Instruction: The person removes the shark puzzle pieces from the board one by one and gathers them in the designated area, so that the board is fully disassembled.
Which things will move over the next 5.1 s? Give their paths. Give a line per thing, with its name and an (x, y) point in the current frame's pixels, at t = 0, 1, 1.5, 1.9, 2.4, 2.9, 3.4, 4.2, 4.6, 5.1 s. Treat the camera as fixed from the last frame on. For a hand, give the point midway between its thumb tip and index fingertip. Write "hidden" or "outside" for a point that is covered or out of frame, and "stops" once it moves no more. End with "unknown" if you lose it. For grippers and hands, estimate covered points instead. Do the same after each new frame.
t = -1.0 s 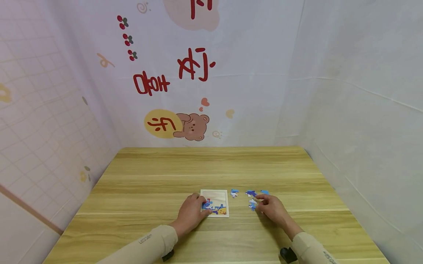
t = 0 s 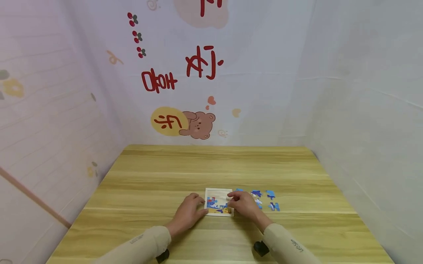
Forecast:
blue and red puzzle piece: (211, 201) (212, 201) (212, 200) (212, 200) (216, 199) (236, 198) (244, 202) (242, 204) stops
right hand: (227, 202) (213, 204) (214, 203) (214, 202) (219, 200) (238, 201) (247, 205) (246, 206) (246, 205) (234, 209)

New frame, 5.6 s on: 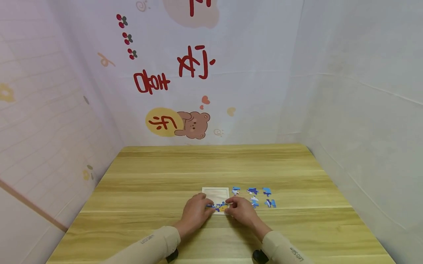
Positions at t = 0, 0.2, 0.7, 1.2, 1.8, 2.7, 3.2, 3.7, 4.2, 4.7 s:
yellow and blue corner puzzle piece with a face: (224, 208) (224, 207) (224, 207) (224, 207) (223, 215) (223, 215) (227, 214) (239, 217) (262, 218) (276, 219)
right hand: (225, 209) (224, 210) (223, 211) (222, 209) (222, 214) (225, 217) (229, 216) (242, 218) (265, 219) (279, 219)

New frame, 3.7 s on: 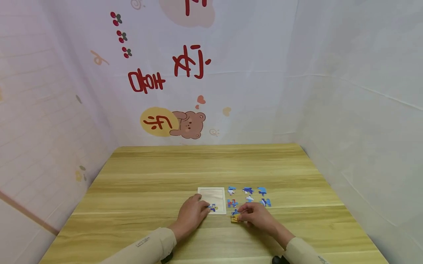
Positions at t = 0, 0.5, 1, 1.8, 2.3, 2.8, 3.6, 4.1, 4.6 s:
yellow and blue corner puzzle piece with a face: (235, 216) (258, 217) (271, 217) stops
right hand: (238, 217) (261, 218) (274, 218) (274, 217) (264, 209) (226, 207) (213, 211) stops

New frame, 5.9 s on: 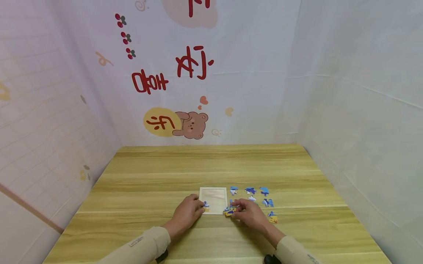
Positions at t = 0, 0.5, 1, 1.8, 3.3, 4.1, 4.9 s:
dark blue, white and yellow edge puzzle piece: (229, 212) (247, 213) (254, 214) hidden (254, 215) stops
right hand: (232, 213) (250, 215) (258, 218) (243, 212) (206, 212) (205, 212) (214, 213)

